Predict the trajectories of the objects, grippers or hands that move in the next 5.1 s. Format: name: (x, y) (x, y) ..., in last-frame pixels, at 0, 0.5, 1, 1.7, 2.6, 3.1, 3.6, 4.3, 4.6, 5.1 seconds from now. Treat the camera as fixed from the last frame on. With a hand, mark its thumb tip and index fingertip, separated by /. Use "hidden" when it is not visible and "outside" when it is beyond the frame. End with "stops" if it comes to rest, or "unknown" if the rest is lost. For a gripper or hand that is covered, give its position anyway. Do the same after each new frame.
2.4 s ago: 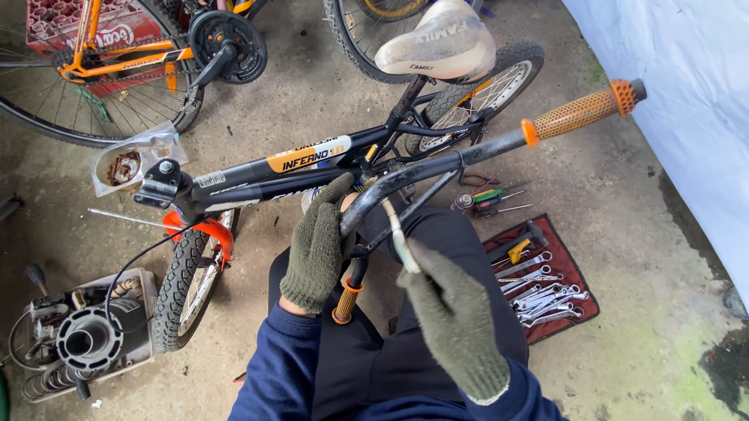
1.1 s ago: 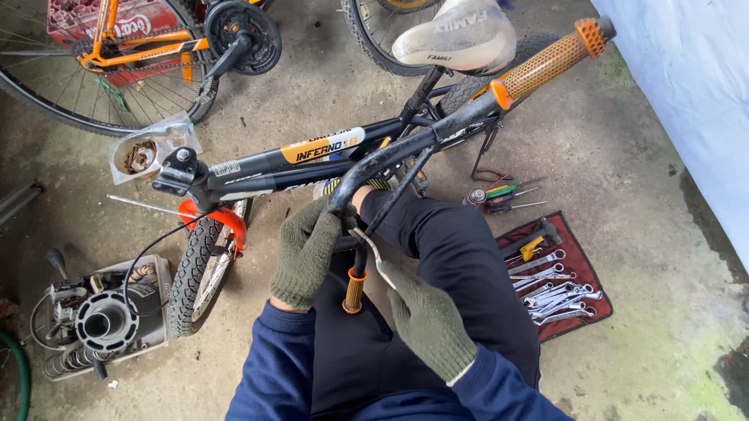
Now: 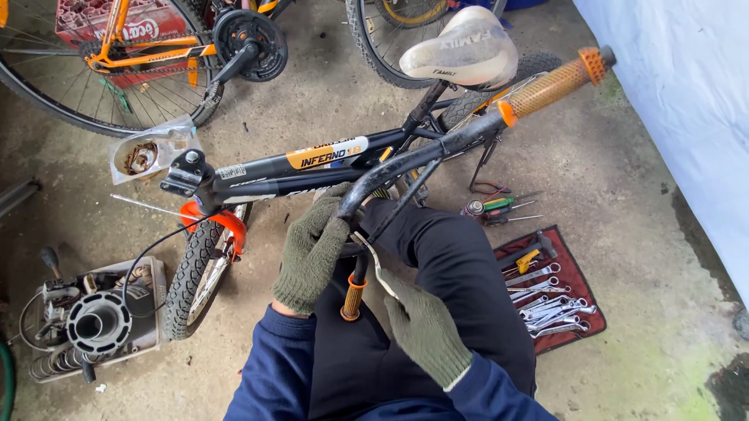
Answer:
black handlebar with orange grips: (396, 167) (381, 159) (392, 166) (397, 165) (402, 166) (393, 165) (410, 167) (406, 167) (397, 162) (400, 162)
white and green toothbrush: (378, 267) (363, 275) (372, 268) (376, 267) (373, 276) (372, 271) (381, 271) (370, 279) stops
left hand: (344, 228)/(349, 190) (333, 225)/(346, 210) (342, 228)/(357, 226) (348, 224)/(362, 218) (353, 224)/(369, 223) (346, 221)/(362, 221) (362, 222)/(372, 213) (361, 227)/(368, 197) (355, 221)/(367, 212) (355, 224)/(368, 230)
right hand: (390, 307)/(381, 273) (375, 315)/(365, 282) (388, 307)/(374, 272) (389, 305)/(378, 266) (374, 309)/(370, 278) (385, 310)/(376, 275) (394, 308)/(383, 272) (378, 315)/(369, 283) (381, 318)/(373, 285) (375, 313)/(365, 280)

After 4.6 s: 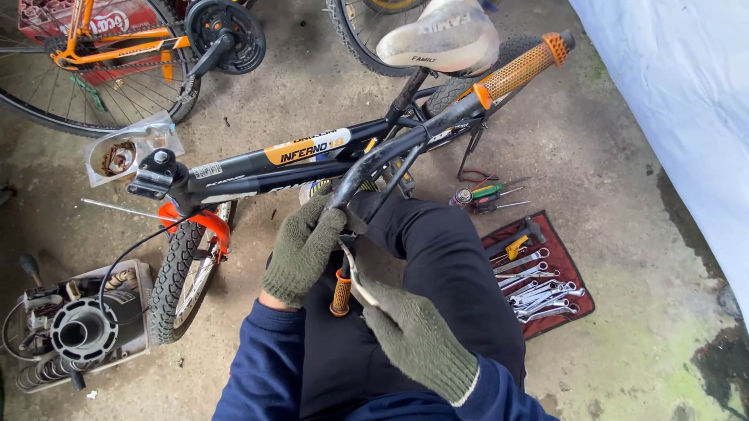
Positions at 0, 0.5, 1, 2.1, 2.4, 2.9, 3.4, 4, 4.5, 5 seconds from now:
black handlebar with orange grips: (380, 156) (383, 155) (372, 154) (392, 165) (398, 167) (399, 166) (392, 168) (394, 172) (389, 168) (396, 167)
white and green toothbrush: (355, 277) (353, 274) (385, 249) (408, 221) (394, 247) (413, 218) (374, 255) (411, 228) (380, 252) (426, 211)
left hand: (339, 217)/(352, 208) (339, 221)/(353, 226) (329, 219)/(341, 203) (342, 233)/(349, 235) (344, 236)/(350, 237) (348, 234)/(353, 228) (338, 230)/(348, 235) (339, 239)/(346, 245) stops
right hand: (369, 316)/(360, 282) (363, 311)/(352, 277) (404, 296)/(390, 257) (429, 266)/(412, 227) (417, 291)/(398, 255) (429, 262)/(409, 226) (391, 303)/(376, 258) (423, 275)/(429, 304) (400, 301)/(387, 258) (459, 242)/(432, 216)

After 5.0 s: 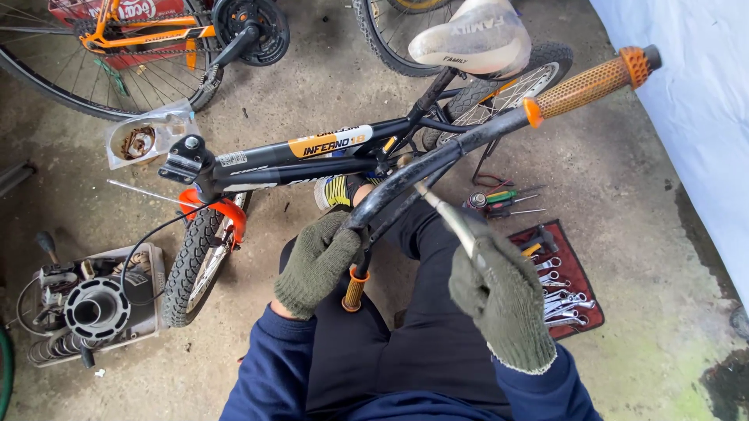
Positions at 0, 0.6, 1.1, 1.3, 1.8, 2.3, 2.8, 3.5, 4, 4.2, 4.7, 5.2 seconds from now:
black handlebar with orange grips: (417, 168) (431, 182) (402, 165) (382, 153) (417, 170) (427, 178) (416, 171) (422, 183) (385, 154) (360, 173) (366, 187) (381, 188)
white and green toothbrush: (447, 213) (403, 253) (425, 232) (489, 195) (408, 250) (410, 248) (434, 228) (446, 222) (389, 237) (355, 242) (348, 262) (381, 245)
left hand: (354, 237)/(363, 242) (370, 245)/(377, 245) (347, 225)/(357, 234) (335, 217)/(354, 231) (362, 231)/(367, 241) (367, 244)/(372, 248) (358, 231)/(364, 243) (360, 248)/(363, 258) (341, 242)/(343, 210) (320, 239)/(302, 247) (332, 229)/(314, 213) (353, 219)/(334, 205)
right hand: (479, 246)/(452, 219) (420, 303)/(410, 261) (444, 278)/(429, 232) (499, 234)/(489, 211) (428, 298)/(414, 254) (432, 299)/(421, 255) (455, 269)/(443, 231) (476, 254)/(448, 223) (417, 289)/(401, 243) (383, 293)/(364, 250) (361, 294)/(346, 258) (379, 276)/(374, 247)

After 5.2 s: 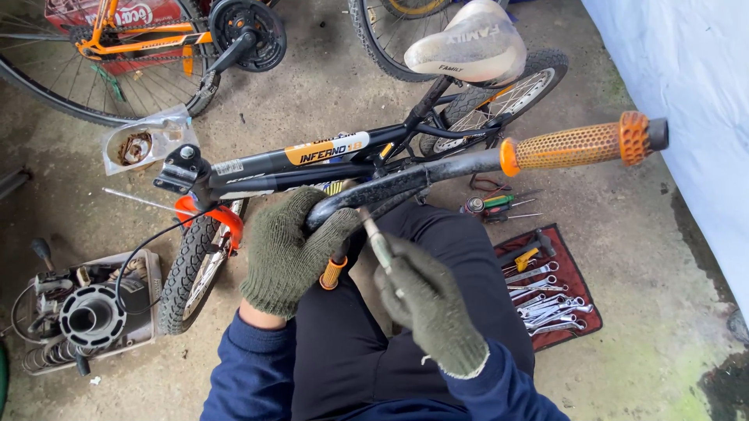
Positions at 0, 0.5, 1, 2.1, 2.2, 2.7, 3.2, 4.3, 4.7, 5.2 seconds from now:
black handlebar with orange grips: (380, 189) (381, 183) (375, 185) (360, 167) (359, 158) (359, 161) (359, 165) (370, 169) (363, 170) (374, 177)
white and green toothbrush: (380, 247) (400, 228) (395, 225) (384, 244) (429, 216) (424, 185) (434, 186) (371, 211) (390, 199) (438, 194)
left hand: (352, 221)/(333, 206) (355, 215)/(338, 202) (353, 215)/(335, 192) (326, 195)/(310, 180) (324, 183)/(309, 170) (301, 177)/(307, 176) (303, 175)/(309, 178) (307, 184)/(315, 185) (299, 184)/(303, 183) (311, 185)/(318, 199)
right hand: (378, 277)/(373, 249) (418, 250)/(395, 228) (407, 248)/(389, 224) (395, 291)/(385, 247) (425, 261)/(437, 222) (420, 224)/(430, 183) (429, 220)/(430, 186) (374, 254)/(373, 212) (392, 237)/(386, 198) (437, 224)/(433, 190)

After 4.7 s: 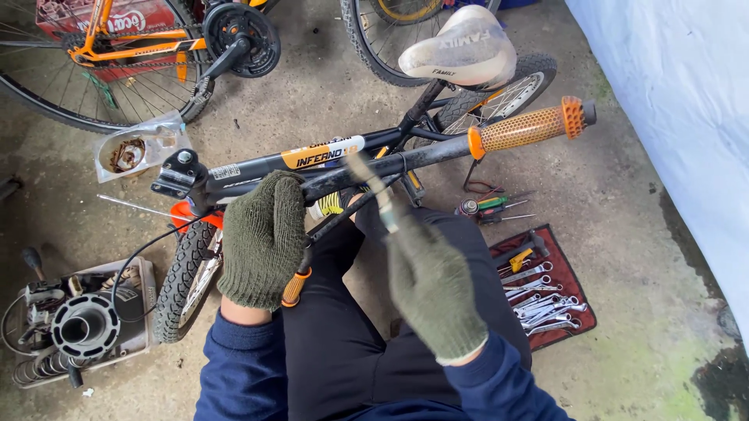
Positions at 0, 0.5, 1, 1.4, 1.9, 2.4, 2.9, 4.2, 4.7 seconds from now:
black handlebar with orange grips: (357, 174) (367, 181) (349, 168) (345, 169) (316, 167) (326, 177) (336, 176) stops
white and green toothbrush: (384, 202) (430, 196) (451, 189) (434, 187) (389, 208) (400, 213) (450, 209) (398, 228) (413, 223)
left hand: (294, 189)/(298, 189) (306, 190)/(313, 203) (290, 181)/(296, 182) (285, 180)/(298, 187) (231, 179)/(256, 186) (240, 196)/(262, 200) (258, 198)/(269, 199) (257, 186)/(275, 202) (259, 191)/(275, 201)
right hand: (387, 239)/(380, 202) (431, 225)/(426, 192) (442, 208)/(457, 186) (433, 216)/(440, 184) (385, 252)/(387, 243) (392, 263)/(385, 219) (455, 237)/(444, 201) (406, 254)/(386, 234) (423, 251)/(400, 220)

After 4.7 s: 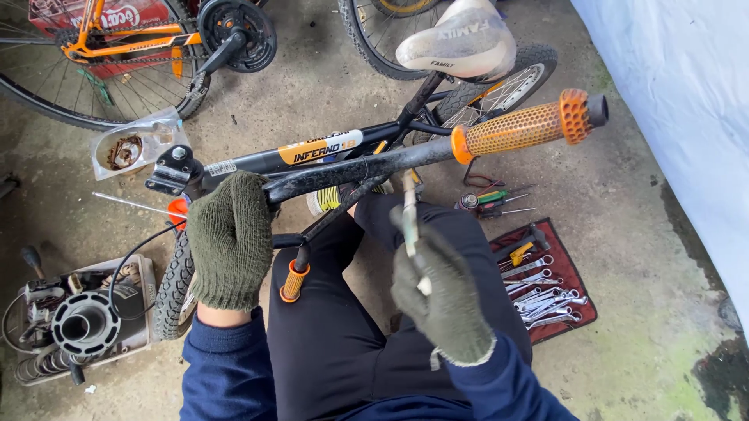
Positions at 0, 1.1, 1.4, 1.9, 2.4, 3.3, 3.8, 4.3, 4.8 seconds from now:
black handlebar with orange grips: (334, 174) (341, 164) (334, 158) (340, 161) (348, 165) (354, 167) (351, 164) (361, 166) (367, 167)
white and green toothbrush: (410, 220) (437, 169) (447, 187) (447, 184) (440, 173) (408, 199) (446, 180) (464, 169) (432, 192)
left hand: (252, 188)/(269, 199) (276, 177)/(288, 187) (284, 158)/(282, 198) (278, 170)/(284, 170) (295, 174)/(298, 193) (318, 192)/(302, 206) (312, 176)/(297, 210) (331, 189)/(313, 198) (333, 189)/(309, 203)
right hand: (420, 249)/(397, 217) (432, 200)/(435, 177) (440, 210)/(443, 188) (446, 215)/(468, 172) (436, 212)/(432, 183) (397, 235)/(417, 200) (440, 209)/(439, 184) (447, 186)/(454, 166) (430, 221)/(426, 198)

